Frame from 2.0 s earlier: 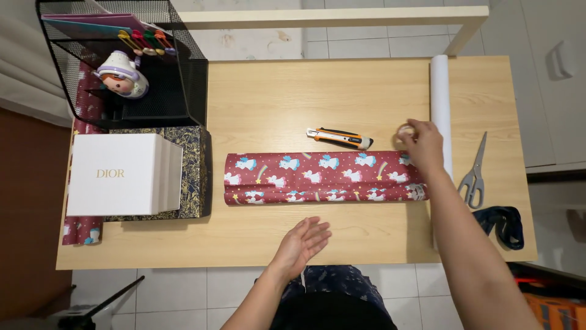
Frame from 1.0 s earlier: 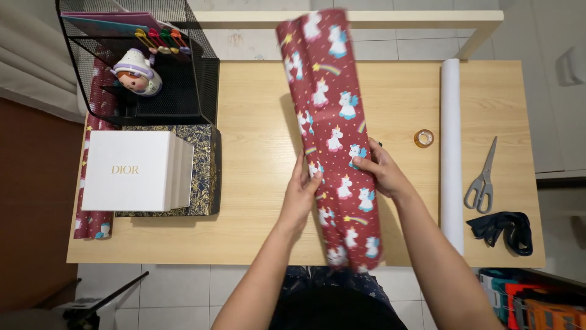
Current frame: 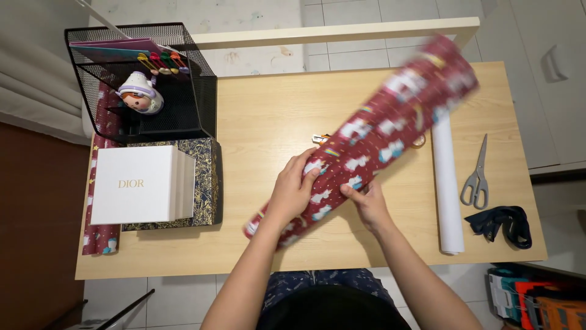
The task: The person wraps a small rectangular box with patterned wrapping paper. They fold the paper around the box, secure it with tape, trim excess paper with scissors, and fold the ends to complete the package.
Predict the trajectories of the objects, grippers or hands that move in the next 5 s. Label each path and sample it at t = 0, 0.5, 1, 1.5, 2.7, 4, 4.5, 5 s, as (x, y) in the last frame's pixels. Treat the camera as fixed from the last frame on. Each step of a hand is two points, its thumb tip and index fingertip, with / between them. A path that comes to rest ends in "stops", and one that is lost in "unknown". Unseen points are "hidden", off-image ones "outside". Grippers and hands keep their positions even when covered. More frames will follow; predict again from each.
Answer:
box wrapped in red unicorn paper: (357, 151) (327, 144) (316, 153) (335, 169) (329, 186) (319, 189) (324, 168) (315, 164)
left hand: (316, 169)/(313, 149) (323, 184)/(304, 155) (301, 169)/(296, 150) (316, 192)/(311, 173) (290, 224)/(298, 191) (289, 211)/(294, 189) (305, 185)/(301, 164) (296, 183)/(292, 162)
right hand: (342, 185)/(349, 166) (344, 188)/(368, 157) (340, 200)/(366, 162) (353, 178)/(352, 162) (361, 165)/(363, 155) (388, 196)/(367, 160) (344, 234)/(319, 211) (374, 234)/(354, 202)

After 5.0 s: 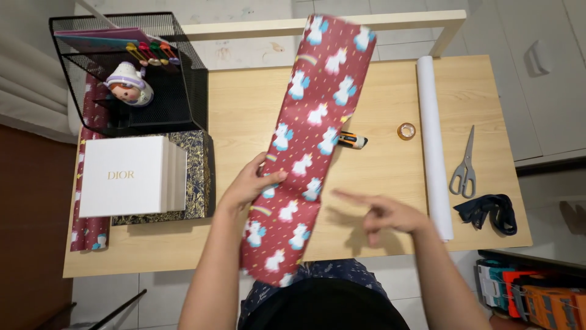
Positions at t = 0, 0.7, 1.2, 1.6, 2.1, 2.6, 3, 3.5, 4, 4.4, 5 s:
box wrapped in red unicorn paper: (304, 156) (288, 191) (295, 187) (307, 185) (299, 184) (289, 181) (292, 184) (291, 185) (293, 187) (293, 187) (298, 190)
grey scissors: (466, 165) (464, 164) (478, 158) (371, 160) (368, 151) (369, 206) (357, 199) (356, 199) (353, 199) (349, 197) (347, 196)
left hand: (286, 175)/(283, 155) (271, 203)/(257, 180) (300, 182)/(279, 165) (306, 185)/(305, 154) (294, 171)/(292, 152) (283, 167)/(284, 147) (289, 169)/(289, 150) (288, 169)/(289, 151) (291, 172)/(293, 153) (290, 173)/(290, 155) (296, 177)/(297, 157)
right hand: (364, 224)/(344, 193) (458, 184)/(468, 188) (461, 175)/(463, 171) (337, 181)/(346, 168) (342, 178)/(347, 170) (376, 235)/(377, 223) (361, 224)/(363, 215) (365, 216)/(366, 216) (362, 218)/(365, 217) (359, 213)/(362, 215) (355, 213)/(358, 214)

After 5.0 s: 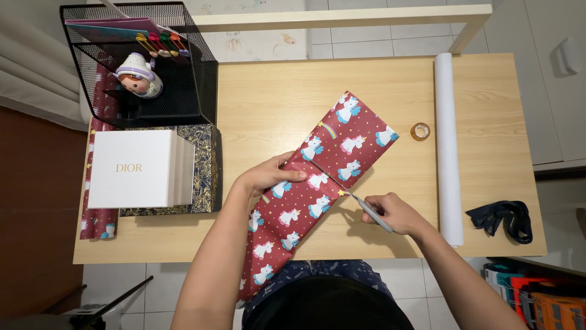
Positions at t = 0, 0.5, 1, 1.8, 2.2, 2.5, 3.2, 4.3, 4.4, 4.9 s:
box wrapped in red unicorn paper: (307, 190) (302, 195) (300, 200) (300, 207) (294, 217) (290, 219) (273, 204) (302, 200) (304, 196) (309, 193)
grey scissors: (357, 199) (352, 197) (353, 198) (347, 193) (350, 193) (354, 193) (482, 145) (467, 192) stops
curled offcut of red unicorn paper: hidden hidden hidden hidden (342, 145) (342, 145) (342, 145) (492, 127) (476, 145) (477, 155)
left hand: (305, 177)/(307, 155) (304, 177)/(306, 155) (308, 181)/(314, 161) (314, 181)/(318, 164) (314, 182)/(317, 164) (314, 183)/(315, 166) (274, 159)/(270, 140) (242, 162)/(245, 156) (247, 162)/(247, 154) (266, 159)/(241, 155)
right hand: (364, 216)/(366, 217) (362, 216)/(365, 217) (356, 214)/(360, 212) (350, 210)/(361, 213) (354, 208)/(356, 214) (356, 207)/(357, 214) (476, 166)/(489, 170) (472, 146)/(505, 137) (468, 157)/(500, 146) (475, 148)/(521, 142)

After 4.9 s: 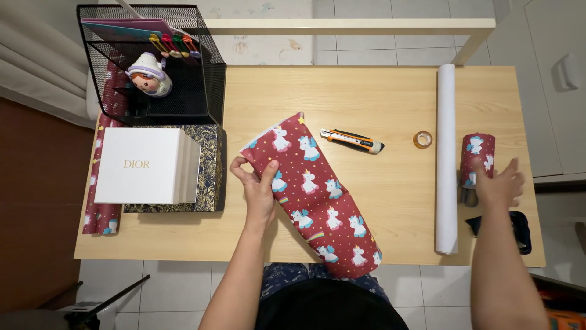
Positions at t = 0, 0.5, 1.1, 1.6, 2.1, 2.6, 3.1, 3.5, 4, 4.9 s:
box wrapped in red unicorn paper: (313, 197) (343, 199) (353, 198) (359, 194) (361, 189) (365, 189) (367, 184) (362, 181) (363, 181) (365, 186)
left hand: (273, 162)/(248, 157) (329, 194)/(302, 171) (339, 212)/(306, 179) (333, 209)/(330, 197) (333, 199)/(332, 191) (338, 201)/(332, 193) (338, 200)/(331, 195) (338, 203)/(327, 190) (335, 191)/(327, 188) (338, 206)/(334, 194)
right hand: (476, 159)/(522, 155) (361, 189)/(381, 153) (376, 211)/(387, 189) (372, 205)/(391, 192) (370, 199)/(390, 189) (368, 204)/(390, 181) (386, 201)/(393, 181) (393, 197)/(402, 189) (399, 190)/(401, 183) (368, 206)/(397, 196)

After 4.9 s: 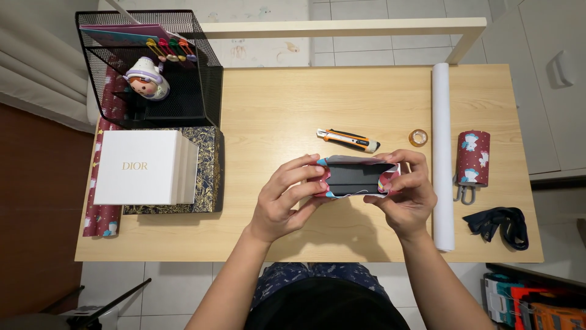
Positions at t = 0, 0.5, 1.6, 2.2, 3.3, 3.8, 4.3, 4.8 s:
box wrapped in red unicorn paper: (357, 178) (355, 177) (346, 188) (349, 188) (344, 185) (359, 173) (359, 177) (362, 178)
left hand: (331, 198)/(325, 185) (328, 201)/(323, 172) (329, 197)/(324, 173) (329, 197)/(327, 175) (334, 198)/(330, 174) (332, 197)/(330, 175) (331, 197)/(325, 173) (335, 197)/(342, 163)
right hand: (361, 198)/(389, 187) (361, 200)/(390, 188) (321, 172)/(338, 160) (325, 169)/(333, 158) (339, 212)/(327, 175) (336, 203)/(332, 195) (391, 176)/(389, 138) (396, 171)/(391, 165)

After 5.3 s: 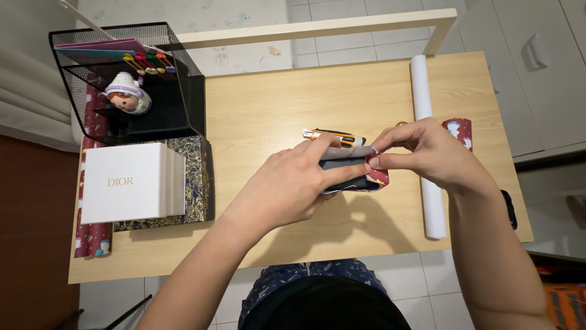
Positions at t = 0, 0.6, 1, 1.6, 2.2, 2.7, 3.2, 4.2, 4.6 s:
left hand: (329, 192)/(368, 170) (331, 190)/(369, 168) (334, 192)/(369, 166) (331, 190)/(368, 166) (328, 189)/(368, 170) (332, 191)/(366, 172) (332, 190)/(368, 173) (309, 195)/(315, 165) (311, 197)/(317, 177)
right hand: (375, 165)/(369, 160) (375, 155)/(375, 148) (371, 151)/(375, 144) (368, 187)/(377, 176) (371, 187)/(381, 177) (369, 188)/(377, 178) (375, 187)/(379, 174) (360, 198)/(361, 166) (363, 197)/(364, 172)

